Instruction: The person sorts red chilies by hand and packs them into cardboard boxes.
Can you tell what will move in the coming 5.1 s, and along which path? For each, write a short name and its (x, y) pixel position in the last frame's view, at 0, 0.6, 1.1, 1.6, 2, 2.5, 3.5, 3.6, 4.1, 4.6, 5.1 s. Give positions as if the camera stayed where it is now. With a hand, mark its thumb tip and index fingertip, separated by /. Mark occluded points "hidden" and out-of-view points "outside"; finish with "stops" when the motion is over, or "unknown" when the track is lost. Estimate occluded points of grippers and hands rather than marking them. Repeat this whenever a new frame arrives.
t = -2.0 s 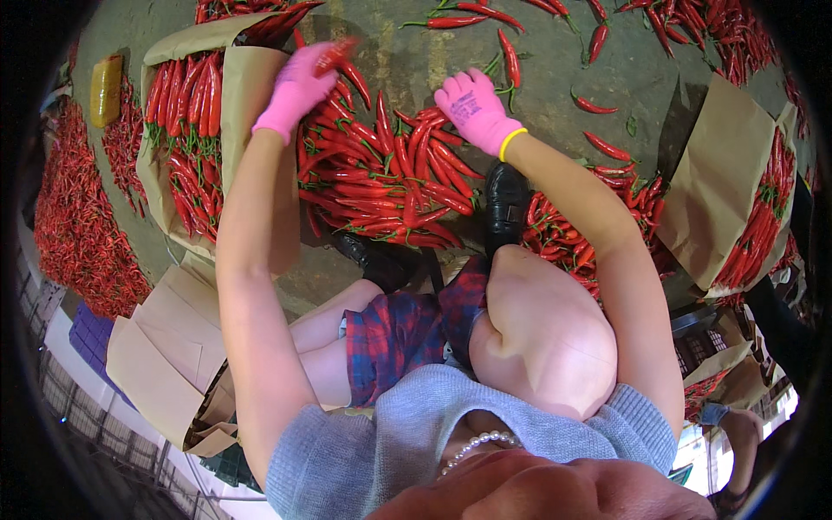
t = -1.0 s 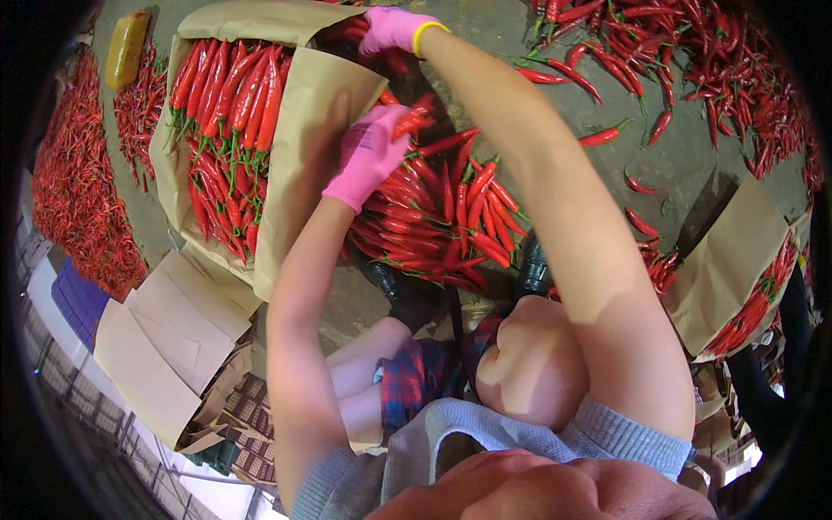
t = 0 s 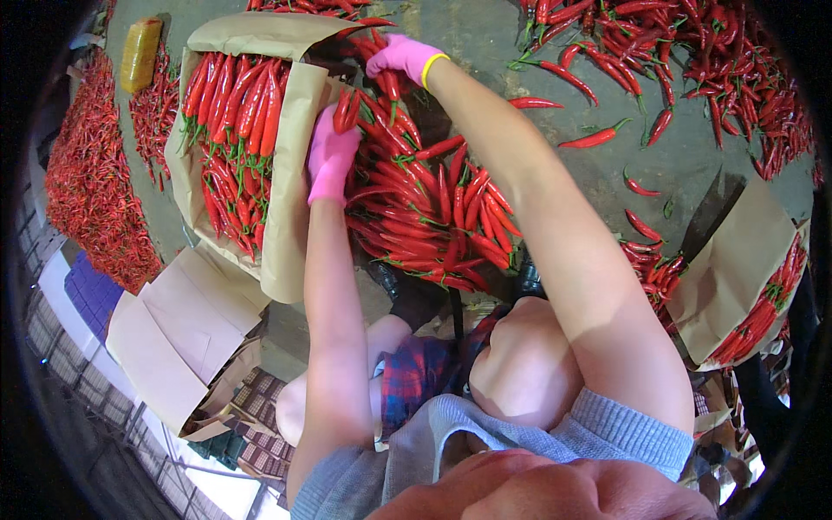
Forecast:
bunch of red chilies: (346, 110) (437, 146) (521, 161) (570, 157) (493, 218) (574, 249) (481, 194) (485, 218) (514, 216) (546, 208) (539, 196)
left hand: (351, 125)/(342, 102) (453, 157)/(449, 142) (517, 167)/(512, 147) (571, 160)/(561, 138) (495, 225)/(485, 204) (563, 243)/(559, 223) (479, 198)/(473, 177) (485, 220)/(479, 191) (511, 223)/(497, 188) (548, 203)/(550, 187) (537, 194)/(537, 165)
right hand: (367, 69)/(371, 62) (544, 194)/(530, 153) (524, 173)/(523, 154) (575, 168)/(567, 140) (502, 228)/(491, 199) (572, 260)/(564, 245) (488, 210)/(481, 189) (493, 232)/(487, 199) (520, 236)/(512, 204) (550, 210)/(542, 185) (540, 204)/(532, 178)

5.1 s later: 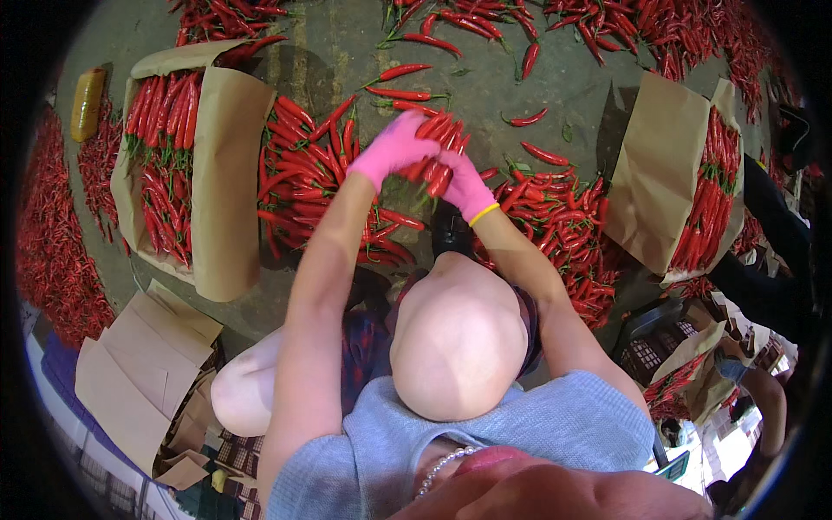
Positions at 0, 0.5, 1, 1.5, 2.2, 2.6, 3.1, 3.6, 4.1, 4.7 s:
bunch of red chilies: (435, 147) (397, 113) (374, 172) (427, 189) (430, 158) (427, 134) (422, 145) (434, 155) (422, 142) (389, 167)
left hand: (432, 144)/(429, 122) (395, 114)/(390, 101) (369, 170)/(343, 158) (422, 194)/(410, 175) (432, 154)/(406, 129) (431, 127)/(409, 98) (421, 141)/(397, 118) (431, 160)/(411, 132) (412, 136)/(395, 122) (375, 169)/(356, 155)
right hand: (436, 152)/(426, 134) (404, 115)/(402, 108) (379, 173)/(368, 160) (435, 202)/(427, 191) (436, 158)/(420, 148) (440, 140)/(424, 131) (429, 145)/(412, 138) (437, 157)/(427, 148) (421, 131)/(413, 124) (389, 165)/(377, 136)

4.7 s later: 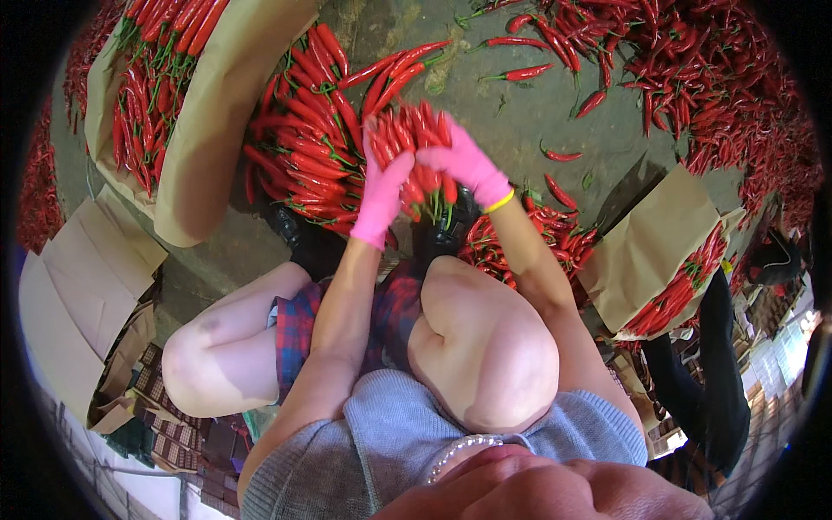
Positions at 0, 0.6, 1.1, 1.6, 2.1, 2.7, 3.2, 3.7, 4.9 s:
bunch of red chilies: (415, 149) (427, 61) (469, 100) (497, 125) (525, 184) (526, 186) (515, 153) (124, 117) (134, 132)
left hand: (399, 146)/(381, 120) (435, 47)/(435, 38) (455, 72)/(468, 77) (492, 122)/(496, 110) (505, 164)/(530, 171) (508, 166)/(534, 174) (516, 152)/(521, 131) (143, 136)/(145, 91) (128, 149)/(136, 121)
right hand: (418, 150)/(413, 111) (444, 49)/(428, 43) (491, 84)/(480, 77) (503, 127)/(497, 101) (525, 162)/(517, 174) (517, 167)/(508, 183) (510, 152)/(507, 117) (132, 134)/(96, 92) (128, 140)/(139, 125)

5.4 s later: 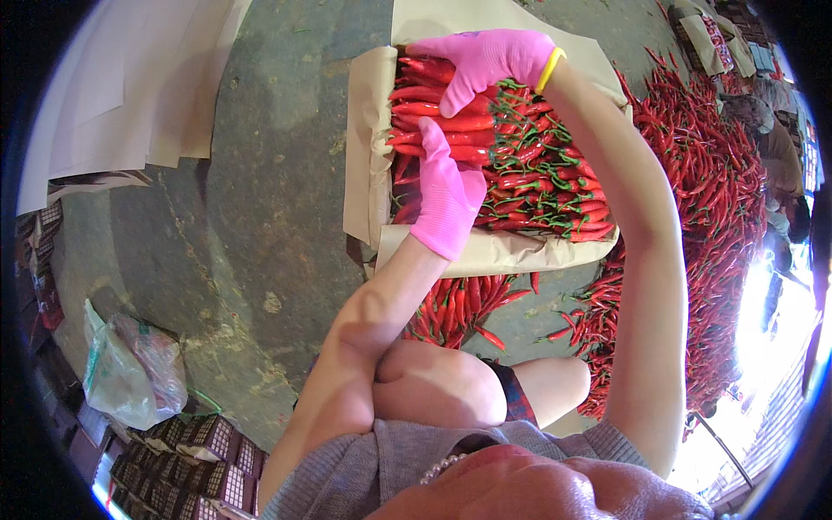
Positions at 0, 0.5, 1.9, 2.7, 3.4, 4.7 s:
bunch of red chilies: (445, 110) (428, 115) (442, 104) (444, 119) (452, 117) (440, 113)
left hand: (417, 116)/(442, 103) (387, 117)/(439, 95) (472, 195)/(491, 152) (473, 86)/(462, 64) (457, 70)/(460, 36) (395, 46)/(411, 28)
right hand: (447, 119)/(408, 52) (459, 156)/(402, 74) (511, 63)/(507, 44) (498, 76)/(481, 61) (514, 77)/(509, 59) (471, 65)/(484, 66)

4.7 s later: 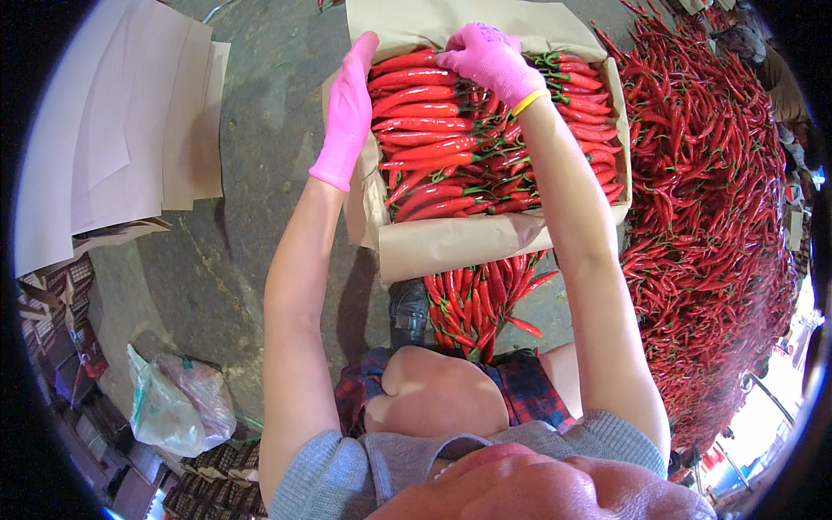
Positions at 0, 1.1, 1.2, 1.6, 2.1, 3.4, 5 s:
left hand: (356, 58)/(370, 38) (342, 116)/(346, 84) (372, 157)/(372, 130) (443, 192)/(442, 170) (335, 110)/(350, 79) (582, 445)/(618, 438) (574, 455)/(606, 442)
right hand: (438, 57)/(453, 56) (475, 68)/(482, 42) (512, 96)/(513, 74) (479, 138)/(479, 109) (503, 131)/(504, 104) (450, 328)/(445, 327) (447, 302)/(439, 289)

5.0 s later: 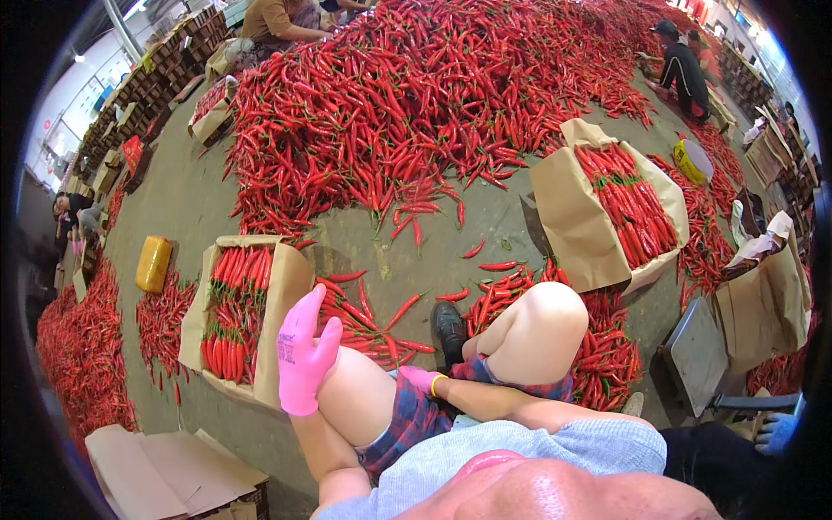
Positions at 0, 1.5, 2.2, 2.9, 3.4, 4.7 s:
left hand: (334, 322)/(321, 290) (309, 339)/(296, 306) (298, 359)/(279, 330) (299, 430)/(302, 413) (360, 351)/(360, 336) (362, 272)/(358, 276)
right hand: (388, 370)/(387, 372) (392, 389)/(394, 388) (394, 395)/(393, 395) (337, 304)/(331, 297) (383, 259)/(381, 252) (393, 290)/(385, 281)

